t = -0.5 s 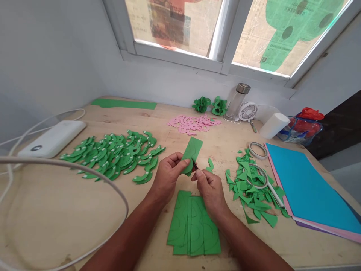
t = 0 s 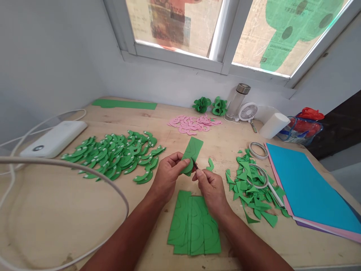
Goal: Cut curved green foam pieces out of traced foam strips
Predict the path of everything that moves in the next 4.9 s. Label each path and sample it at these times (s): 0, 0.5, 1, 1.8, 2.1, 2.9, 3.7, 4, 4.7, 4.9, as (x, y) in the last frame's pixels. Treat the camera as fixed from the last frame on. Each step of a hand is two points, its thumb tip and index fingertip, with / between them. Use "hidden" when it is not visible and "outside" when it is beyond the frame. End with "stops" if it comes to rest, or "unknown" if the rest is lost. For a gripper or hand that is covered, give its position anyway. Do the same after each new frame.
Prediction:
traced green foam strip: (192, 154) (190, 156) (189, 153) (191, 156) (193, 160) stops
small black snips: (196, 166) (195, 166) (195, 165) (202, 162) (203, 161) (201, 165) (200, 168) (200, 168) hidden hidden
left hand: (192, 160)/(188, 164) (190, 158)/(187, 163) (189, 156)/(186, 158) (194, 161)/(191, 164) (196, 165)/(196, 163) (194, 167)/(190, 169) (198, 173)/(196, 173) (199, 171)/(197, 172) (196, 165)/(193, 171) (196, 165)/(194, 170)
right hand: (197, 170)/(194, 183) (196, 171)/(194, 184) (197, 170)/(193, 183) (205, 166)/(202, 181) (206, 166)/(203, 182) (203, 168)/(205, 186) (199, 169)/(196, 185) (200, 169)/(198, 185) (200, 169)/(195, 184) (201, 169)/(195, 183)

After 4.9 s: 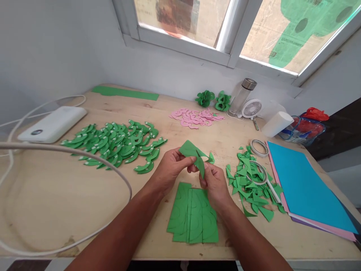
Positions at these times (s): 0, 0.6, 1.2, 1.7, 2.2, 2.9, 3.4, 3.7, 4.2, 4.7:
traced green foam strip: (194, 154) (192, 155) (193, 155) (195, 155) (196, 156) (192, 157) (189, 159) (189, 160) stops
left hand: (199, 158)/(196, 163) (199, 159)/(195, 164) (198, 159)/(194, 163) (198, 159)/(194, 164) (200, 158)/(197, 162) (196, 154)/(187, 158) (195, 153)/(191, 157) stops

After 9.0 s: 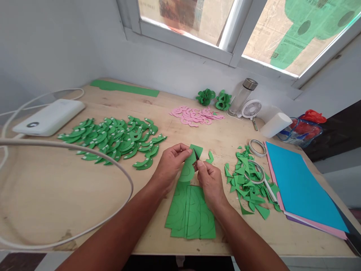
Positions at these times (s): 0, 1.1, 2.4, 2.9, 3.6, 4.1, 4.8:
traced green foam strip: (189, 164) (189, 168) (189, 165) (190, 156) (194, 160) stops
small black snips: (197, 157) (197, 158) (200, 155) (205, 161) (201, 153) (199, 156) (199, 156)
left hand: (196, 151)/(191, 156) (196, 153)/(192, 158) (195, 150)/(192, 155) (190, 144)/(184, 146) (200, 154)/(198, 154) stops
right hand: (198, 160)/(194, 174) (198, 161)/(194, 173) (203, 159)/(196, 170) (194, 165)/(198, 169) (204, 158)/(206, 175) stops

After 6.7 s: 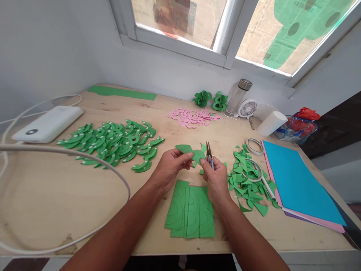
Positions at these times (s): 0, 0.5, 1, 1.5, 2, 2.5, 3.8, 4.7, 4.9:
traced green foam strip: (193, 154) (188, 147) (183, 143) (186, 145) (187, 146) (187, 147) (187, 147) (184, 146) (184, 147)
small black snips: (209, 155) (207, 160) (199, 167) (198, 166) (198, 164) (198, 163) (198, 162) stops
left hand: (197, 155)/(192, 158) (194, 151)/(191, 154) (188, 148)/(187, 151) (192, 150)/(193, 155) (193, 151)/(193, 154) (193, 151)/(193, 155) (193, 151)/(193, 154) (191, 151)/(189, 154) (192, 152)/(190, 155)
right hand: (201, 159)/(204, 164) (211, 154)/(200, 161) (201, 159)/(190, 165) (200, 160)/(189, 165) (201, 159)/(190, 165) (201, 159)/(191, 165) (201, 159)/(192, 167) stops

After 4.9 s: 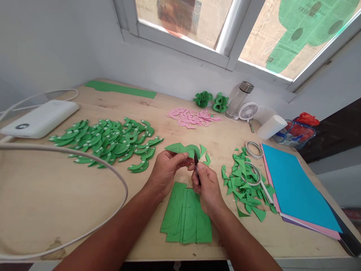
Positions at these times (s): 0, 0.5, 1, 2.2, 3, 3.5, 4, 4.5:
small black snips: (196, 163) (196, 163) (196, 164) (193, 164) (192, 165) (192, 170) stops
left hand: (191, 155)/(190, 158) (191, 155)/(189, 160) (191, 155)/(189, 160) (186, 151)/(176, 158) stops

